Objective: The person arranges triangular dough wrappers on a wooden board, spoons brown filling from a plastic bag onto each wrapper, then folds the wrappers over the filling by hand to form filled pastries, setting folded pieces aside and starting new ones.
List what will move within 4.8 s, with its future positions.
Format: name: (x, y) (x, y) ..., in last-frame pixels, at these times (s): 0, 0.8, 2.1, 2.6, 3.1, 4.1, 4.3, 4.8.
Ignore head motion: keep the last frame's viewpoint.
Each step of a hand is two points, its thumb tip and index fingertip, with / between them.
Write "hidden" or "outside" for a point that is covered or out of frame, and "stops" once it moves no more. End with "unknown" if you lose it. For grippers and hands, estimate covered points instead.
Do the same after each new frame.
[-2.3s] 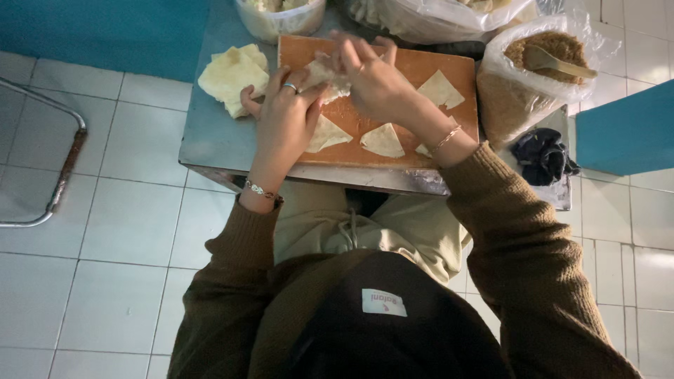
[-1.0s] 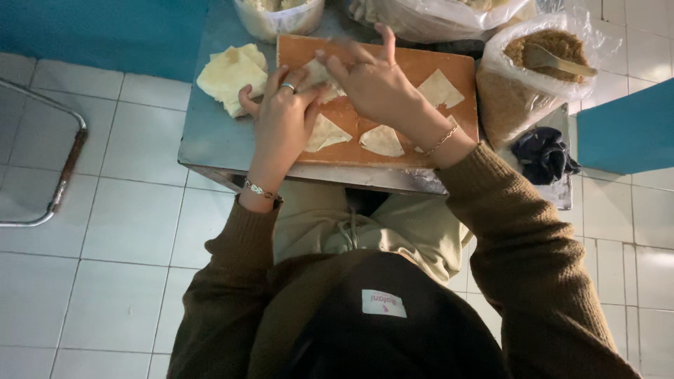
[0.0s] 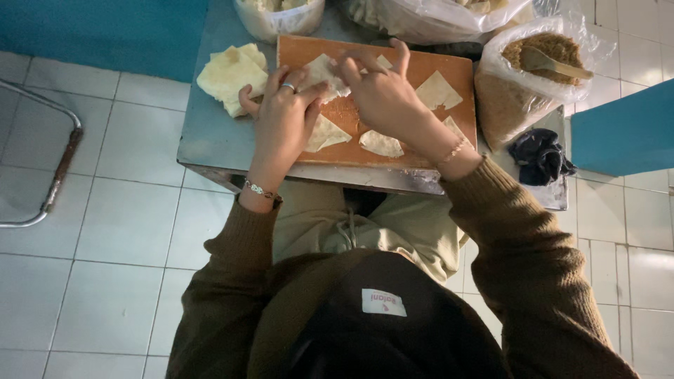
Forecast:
left hand: (317, 104)/(326, 89) (316, 103)/(324, 88) (317, 105)/(327, 94) (319, 103)/(328, 94) (314, 102)/(319, 95) (309, 163)/(309, 156) (308, 165)/(309, 157) (312, 163)/(322, 145)
right hand: (360, 90)/(340, 61) (378, 75)/(363, 39) unknown

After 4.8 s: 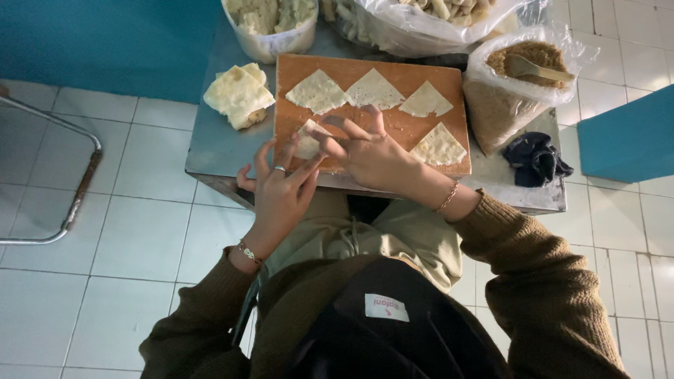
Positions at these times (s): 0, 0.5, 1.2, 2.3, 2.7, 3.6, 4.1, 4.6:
left hand: (314, 173)/(323, 155) (312, 173)/(321, 157) (376, 180)/(379, 157) (368, 183)/(376, 166) (367, 180)/(381, 161) (418, 187)/(422, 159) (423, 189)/(428, 158) (419, 187)/(427, 154)
right hand: (336, 160)/(316, 136) (341, 147)/(320, 124) (404, 171)/(401, 134) (389, 172)/(383, 162) (410, 158)/(399, 145) (430, 168)/(423, 146) (455, 159)/(450, 140) (447, 165)/(439, 139)

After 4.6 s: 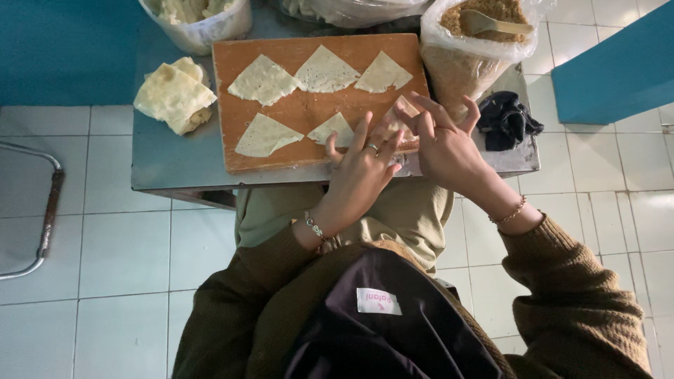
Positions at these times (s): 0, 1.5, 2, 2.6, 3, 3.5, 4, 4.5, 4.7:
left hand: (396, 165)/(399, 130) (393, 167)/(391, 141) (399, 188)/(404, 164) (384, 198)/(380, 179) (382, 195)/(378, 180) (377, 180)/(367, 181) (341, 124)/(331, 92) (341, 110)/(335, 89) (344, 109)/(337, 84)
right hand: (422, 138)/(409, 113) (410, 147)/(400, 133) (236, 36)/(229, 9) unknown

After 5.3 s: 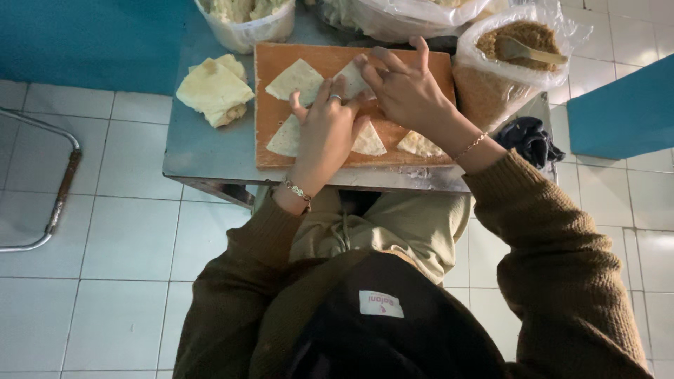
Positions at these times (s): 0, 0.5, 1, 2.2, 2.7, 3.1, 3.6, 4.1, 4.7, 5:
left hand: (365, 120)/(366, 95) (364, 117)/(365, 93) (365, 112)/(364, 95) (400, 115)/(407, 99) (405, 119)/(402, 108) (402, 119)/(406, 99) (401, 116)/(405, 105) (401, 117)/(407, 102) (365, 111)/(364, 96) (350, 115)/(352, 95)
right hand: (375, 88)/(363, 59) (382, 90)/(373, 67) (433, 82)/(418, 50) (431, 106)/(425, 69) (429, 105)/(421, 89) (433, 97)/(434, 59) (426, 101)/(420, 60) (431, 99)/(421, 63) (394, 80)/(390, 42) (378, 96)/(368, 65)

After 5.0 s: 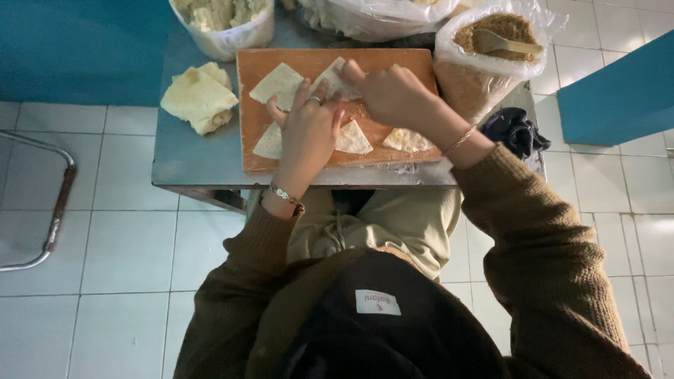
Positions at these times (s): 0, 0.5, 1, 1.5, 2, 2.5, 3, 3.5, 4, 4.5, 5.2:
left hand: (339, 115)/(340, 96) (337, 114)/(340, 96) (339, 110)/(342, 95) (340, 108)/(343, 94) (340, 108)/(342, 95) (339, 108)/(342, 95) (338, 109)/(341, 96) (338, 110)/(340, 95) (339, 111)/(339, 93) (380, 144)/(380, 120) (384, 161)/(387, 156)
right hand: (366, 95)/(354, 65) (363, 97)/(349, 64) (374, 83)/(363, 49) (398, 89)/(390, 61) (402, 95)/(391, 71) (403, 96)/(395, 79) (425, 108)/(425, 84) (402, 112)/(394, 97) (456, 107)/(447, 88) (457, 173)/(450, 147) (420, 164)/(410, 146)

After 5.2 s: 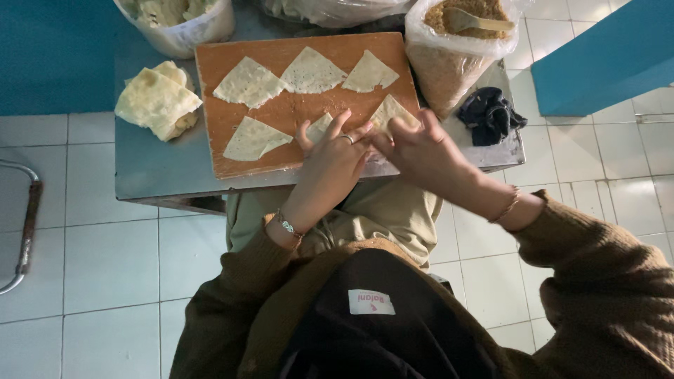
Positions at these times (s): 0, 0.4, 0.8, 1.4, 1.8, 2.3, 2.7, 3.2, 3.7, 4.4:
dark crumpled cloth: (490, 115) (490, 115) (490, 115) (490, 115) (490, 115) (490, 115) (490, 115) (458, 141) stops
left hand: (366, 153)/(369, 147) (366, 154)/(375, 137) (364, 158)/(374, 137) (394, 190)/(393, 155) (395, 196)/(392, 172) (384, 183)/(389, 176) (418, 172)/(417, 165) (442, 168)/(446, 159) (432, 166)/(445, 139) (441, 165)/(445, 138)
right hand: (402, 153)/(391, 136) (416, 122)/(409, 108) (411, 135)/(402, 117) (432, 190)/(434, 200) (427, 204)/(429, 215) (491, 153)/(506, 151) (476, 143)/(502, 134) (444, 171)/(468, 171) (457, 175)/(482, 175) (456, 183)/(456, 183)

